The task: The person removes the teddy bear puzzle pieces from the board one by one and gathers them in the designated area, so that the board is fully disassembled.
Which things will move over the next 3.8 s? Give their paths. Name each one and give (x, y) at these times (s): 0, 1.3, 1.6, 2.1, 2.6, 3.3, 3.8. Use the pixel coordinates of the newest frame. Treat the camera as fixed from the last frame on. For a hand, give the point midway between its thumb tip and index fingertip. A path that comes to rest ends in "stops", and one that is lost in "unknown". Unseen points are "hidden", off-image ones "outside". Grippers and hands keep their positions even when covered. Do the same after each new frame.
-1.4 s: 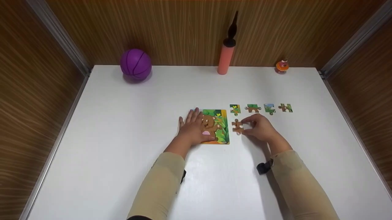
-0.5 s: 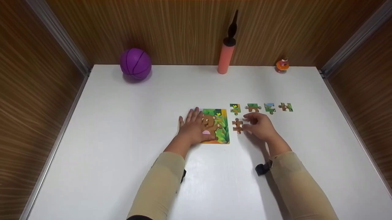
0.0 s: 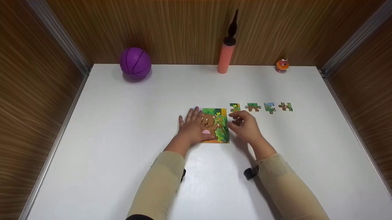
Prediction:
bear paw and cheek puzzle piece: hidden hidden (200, 122) (200, 124) (200, 123) (201, 122) (211, 121)
right hand: (232, 119) (208, 125) (209, 124) (208, 124) (209, 125) (211, 122) (223, 120)

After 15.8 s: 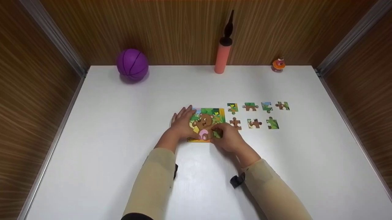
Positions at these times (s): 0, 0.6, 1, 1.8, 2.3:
pink and brown bear-belly puzzle piece: (206, 134) (207, 133) (207, 133) (229, 128) (252, 127)
right hand: (215, 133) (214, 133) (215, 132) (236, 125) (261, 124)

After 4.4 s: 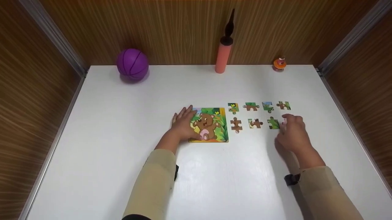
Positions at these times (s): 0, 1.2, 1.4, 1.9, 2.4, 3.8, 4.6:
right hand: (285, 123) (230, 130) (223, 131) (210, 132) (205, 133) stops

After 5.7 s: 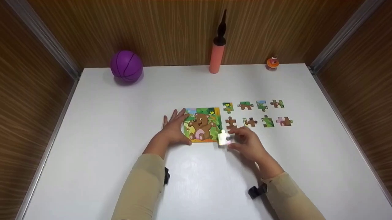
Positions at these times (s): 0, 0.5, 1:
yellow bear-foot corner puzzle piece: (224, 139) (236, 145) hidden
right hand: (232, 138) (243, 143) unknown

